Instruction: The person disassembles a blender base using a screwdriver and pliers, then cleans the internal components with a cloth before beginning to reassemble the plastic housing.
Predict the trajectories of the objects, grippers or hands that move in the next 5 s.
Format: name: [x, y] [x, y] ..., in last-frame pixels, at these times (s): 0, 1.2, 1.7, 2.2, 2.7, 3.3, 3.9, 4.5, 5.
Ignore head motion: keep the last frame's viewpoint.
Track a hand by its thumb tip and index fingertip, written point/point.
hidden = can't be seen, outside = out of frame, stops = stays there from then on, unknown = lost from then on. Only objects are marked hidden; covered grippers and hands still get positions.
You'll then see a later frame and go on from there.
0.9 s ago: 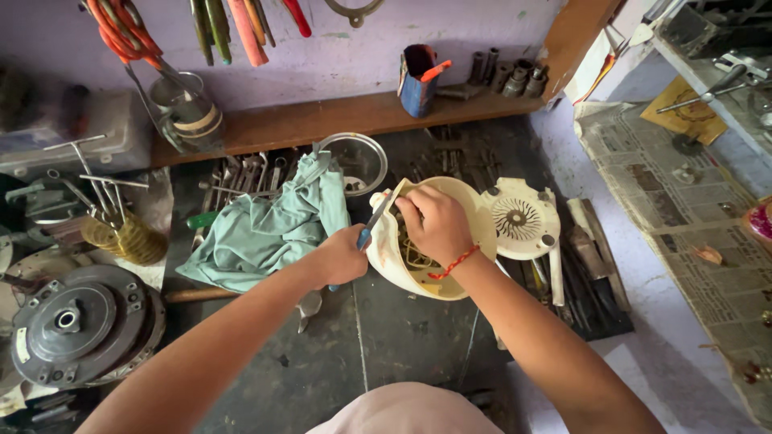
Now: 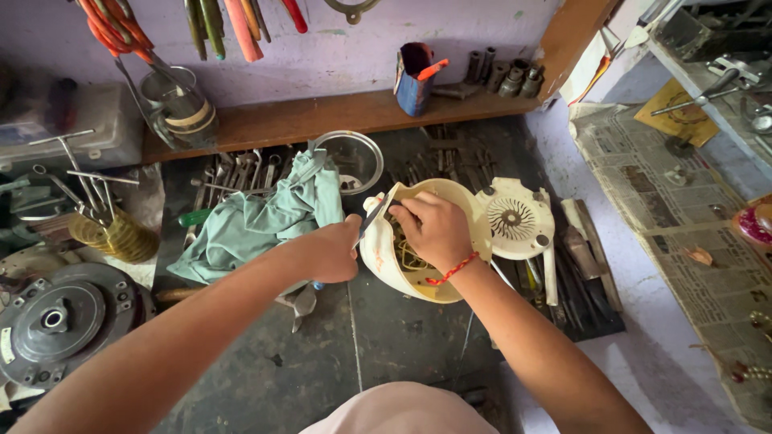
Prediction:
left hand: [345, 261]/[350, 243] [358, 255]/[354, 235] [358, 253]/[358, 233] [358, 256]/[359, 235] [361, 267]/[360, 244] [352, 266]/[358, 232] [363, 267]/[358, 225] [346, 249]/[343, 233] [348, 260]/[349, 230]
right hand: [391, 208]/[400, 210] [399, 198]/[403, 217] [393, 217]/[408, 214] [395, 220]/[413, 216] [401, 218]/[414, 215] [389, 224]/[399, 219] stops

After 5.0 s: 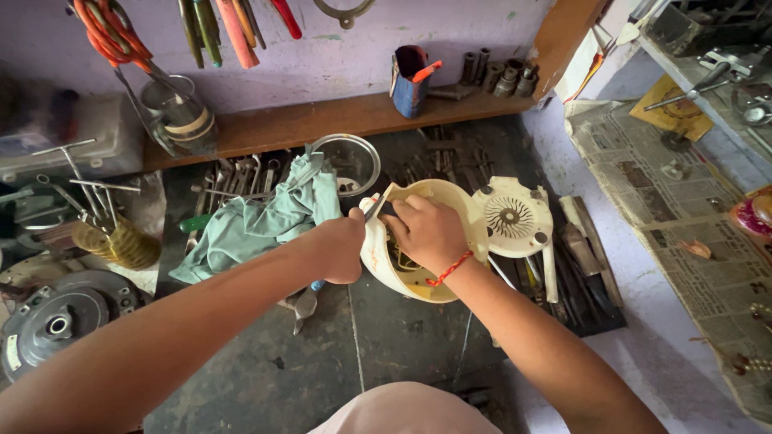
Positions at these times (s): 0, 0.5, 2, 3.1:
left hand: [346, 261]/[346, 231] [355, 257]/[354, 224] [343, 252]/[347, 217] [358, 248]/[353, 220]
right hand: [385, 218]/[398, 216] [386, 217]/[399, 216] [378, 214]/[383, 209] [387, 204]/[389, 205]

